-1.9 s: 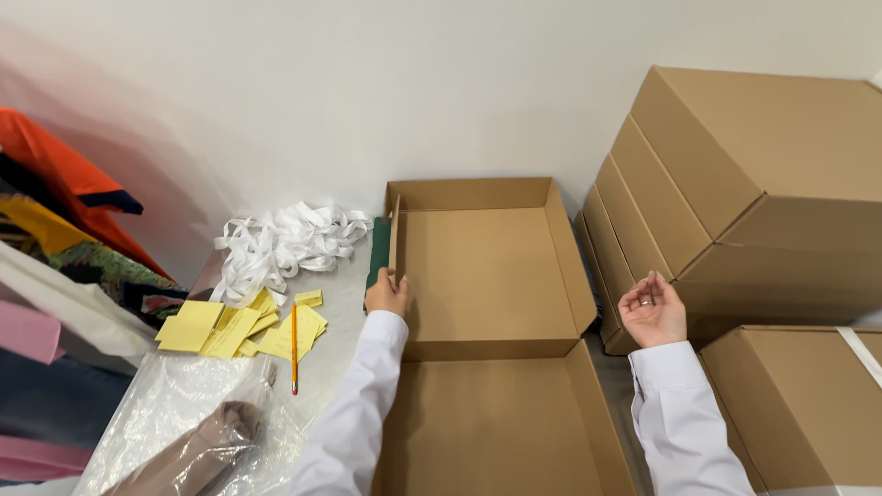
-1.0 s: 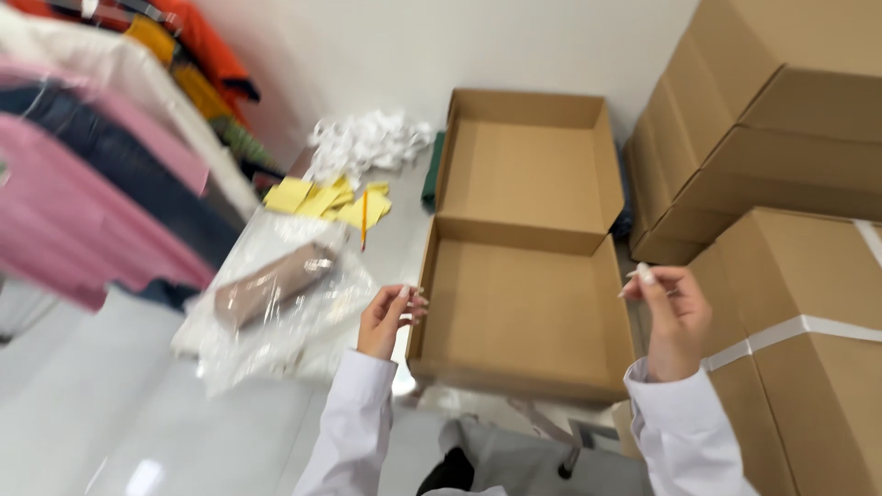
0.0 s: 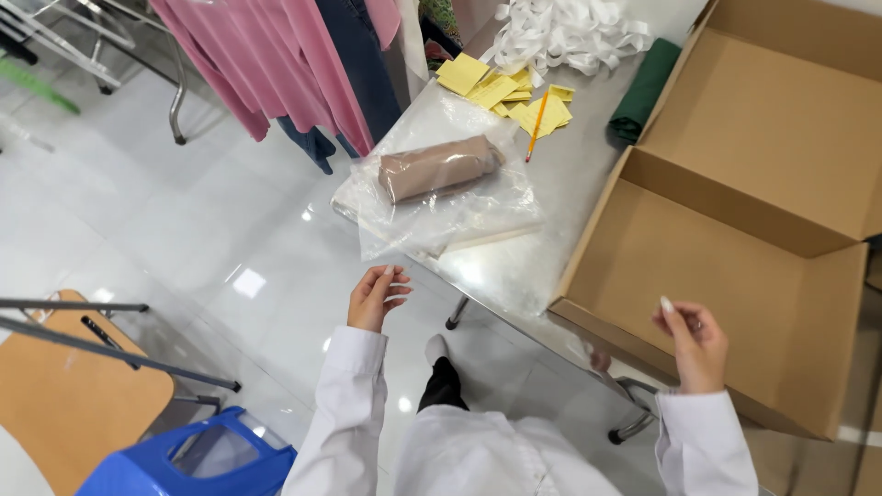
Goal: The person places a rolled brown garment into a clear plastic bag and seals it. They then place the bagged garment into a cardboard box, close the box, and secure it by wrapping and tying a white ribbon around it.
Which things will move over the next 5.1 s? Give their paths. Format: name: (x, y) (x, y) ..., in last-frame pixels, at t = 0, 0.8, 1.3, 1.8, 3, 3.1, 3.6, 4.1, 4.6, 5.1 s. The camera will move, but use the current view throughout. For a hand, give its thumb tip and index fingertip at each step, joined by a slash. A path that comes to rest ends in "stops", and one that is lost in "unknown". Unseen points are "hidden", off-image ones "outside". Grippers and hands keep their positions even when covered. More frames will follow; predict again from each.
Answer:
cardboard box with hinged lid: (737, 220) (737, 220) (737, 220) (737, 220) (737, 220) (737, 220) (737, 220) (737, 220) (714, 208) (704, 225)
rolled brown garment in clear plastic bag: (440, 174) (439, 182) (454, 188) (493, 187) (690, 258) (698, 252) (701, 246) (694, 254) (719, 258) (719, 258)
left hand: (390, 270)/(400, 272) (372, 202)/(356, 204) (389, 210)/(377, 220) (411, 196)/(411, 195) (610, 237)/(608, 209) (606, 248)/(609, 203) (679, 278)/(683, 237) (662, 292)/(676, 244) (645, 115)/(593, 124) (652, 111)/(629, 117)
right hand: (666, 307)/(668, 306) (531, 195)/(541, 188) (530, 172)/(537, 187) (586, 189)/(587, 189) (772, 303)/(780, 303) (766, 300)/(823, 282) (672, 290)/(701, 253) (665, 298)/(689, 261) (804, 294)/(840, 260) (794, 313)/(829, 273)

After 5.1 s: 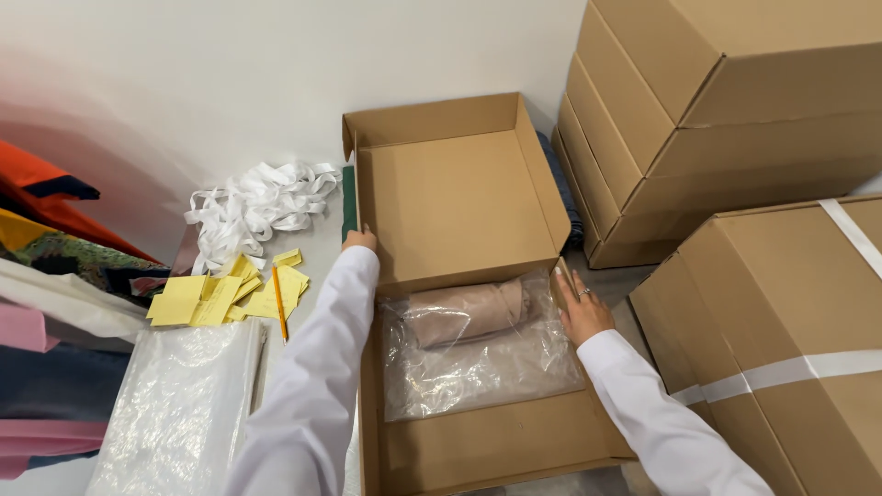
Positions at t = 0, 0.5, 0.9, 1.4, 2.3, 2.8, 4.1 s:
cardboard box with hinged lid: (469, 282) (472, 278) (489, 267) (495, 364) (467, 350) (473, 362) (472, 357)
left hand: (368, 224)/(359, 233) (363, 245)/(347, 233) (381, 288)/(371, 277) (373, 330)/(369, 313) (358, 377)/(347, 345) (356, 430)/(339, 382) (378, 431)/(354, 427)
right hand: (563, 315)/(558, 274) (558, 298)/(567, 270) (632, 275)/(615, 275) (584, 313)/(575, 292) (576, 368)/(575, 326) (600, 411)/(591, 354) (572, 417)/(597, 403)

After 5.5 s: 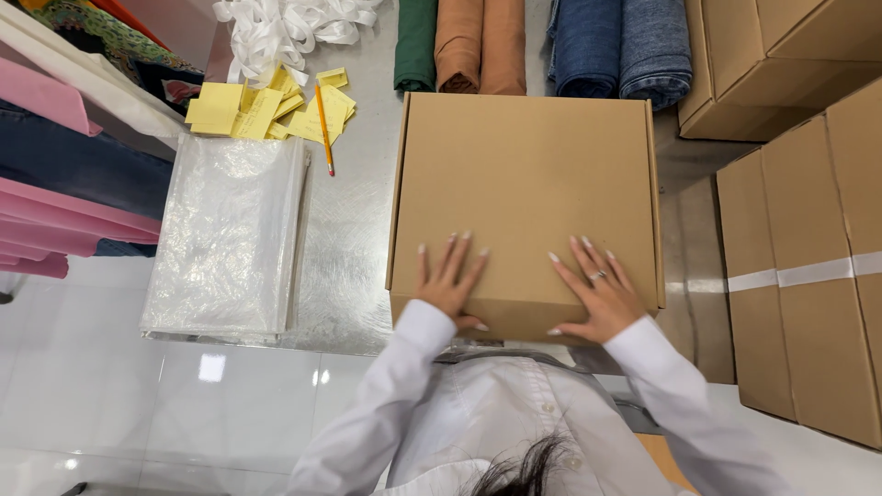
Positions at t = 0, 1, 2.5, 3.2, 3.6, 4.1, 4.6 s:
long white ribbon: hidden hidden (372, 34) (441, 123) (381, 82) (385, 64) (458, 61)
left hand: (479, 328)/(489, 253) (424, 224)/(414, 206) (369, 21)/(377, 22) outside/(358, 4) (358, 12)/(370, 17) (340, 19)/(346, 29) outside
right hand: (558, 331)/(553, 262) (441, 184)/(435, 159) (366, 26)/(366, 15) (512, 183)/(516, 172) (343, 75)/(375, 23) (381, 65)/(378, 85) (515, 63)/(519, 41)

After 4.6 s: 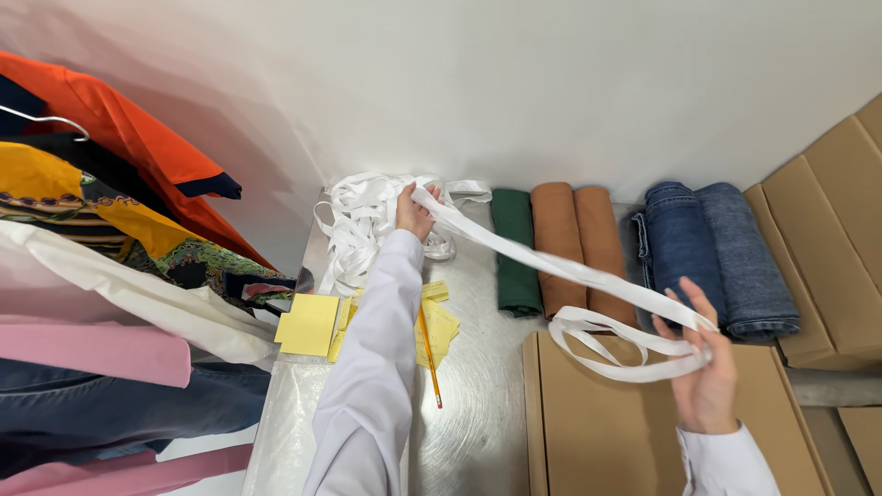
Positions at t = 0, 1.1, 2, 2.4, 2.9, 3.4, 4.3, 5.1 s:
long white ribbon: (593, 280) (647, 434) outside outside outside outside outside outside
left hand: (415, 183)/(422, 186) (587, 396)/(593, 380) outside outside outside outside outside outside
right hand: (704, 323)/(685, 289) (765, 452)/(738, 411) outside/(641, 480) outside outside outside outside outside

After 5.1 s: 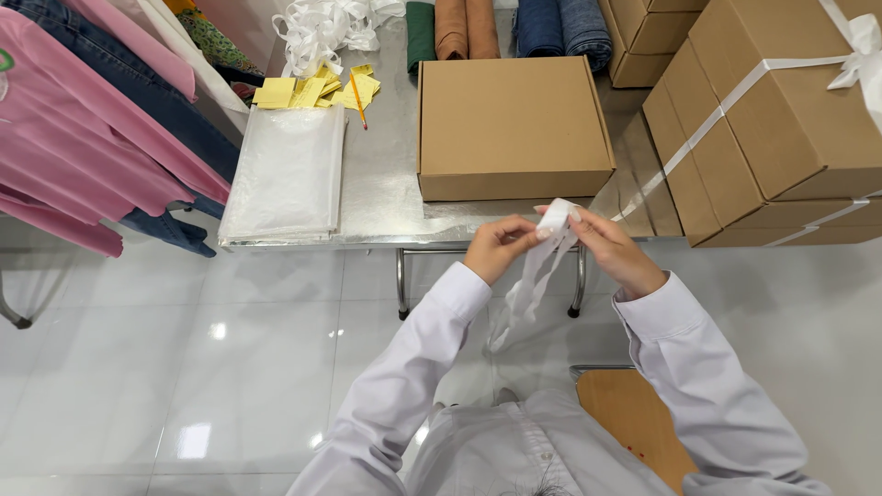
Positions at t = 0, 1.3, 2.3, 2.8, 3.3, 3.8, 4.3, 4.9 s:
long white ribbon: (540, 255) (528, 238) (534, 213) (554, 230) (553, 216) (531, 253) (534, 243) (536, 206)
left hand: (549, 235)/(548, 232) (544, 219)/(550, 204) (527, 193)/(533, 190) (551, 209)/(562, 228) (485, 208)/(466, 227) (486, 227)/(484, 232) (507, 236)/(506, 252) (441, 191)/(423, 220)
right hand: (570, 214)/(545, 205) (541, 237)/(539, 223) (546, 219)/(544, 232) (555, 225)/(549, 227) (630, 210)/(638, 217) (592, 238)/(583, 227) (560, 244)/(559, 247) (643, 206)/(643, 211)

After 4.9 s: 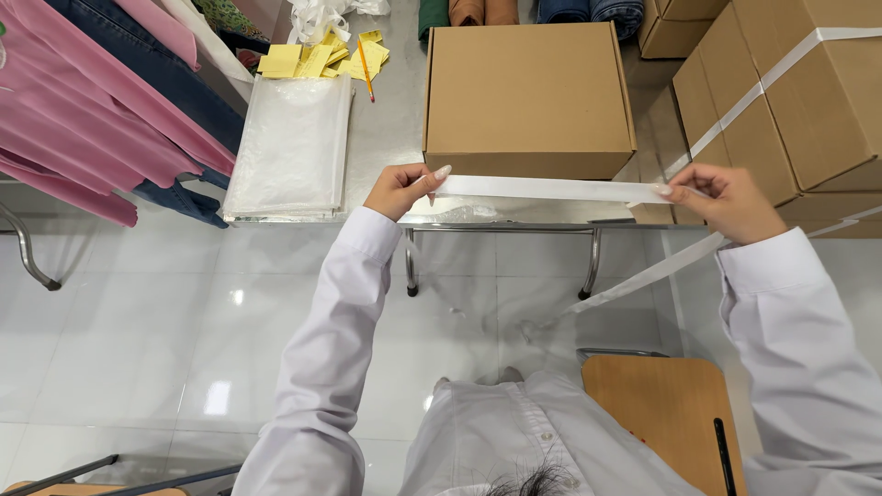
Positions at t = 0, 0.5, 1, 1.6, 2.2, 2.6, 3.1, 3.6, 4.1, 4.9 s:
cardboard box with hinged lid: (528, 94) (528, 94) (528, 94) (528, 94) (520, 108) (517, 110) (520, 78) (541, 10) outside outside
long white ribbon: (549, 189) (544, 189) (533, 149) (523, 121) (526, 138) (524, 139) (526, 107) (620, 103) (587, 89) (529, 86)
left hand: (447, 171)/(427, 201) (443, 185)/(434, 200) (428, 146)/(418, 161) (424, 113)/(421, 126) (420, 130)/(420, 141) (421, 150)/(417, 159) (425, 125)/(420, 135) (412, 86)/(416, 85) (451, 81)/(457, 79) (520, 87)/(522, 86)
right hand: (665, 191)/(665, 197) (645, 181)/(674, 194) (635, 139)/(660, 149) (625, 114)/(637, 125) (625, 150)/(626, 150) (619, 137)/(619, 153) (621, 113)/(609, 124) (641, 91)/(636, 89) (594, 81)/(599, 78) (537, 70)/(537, 79)

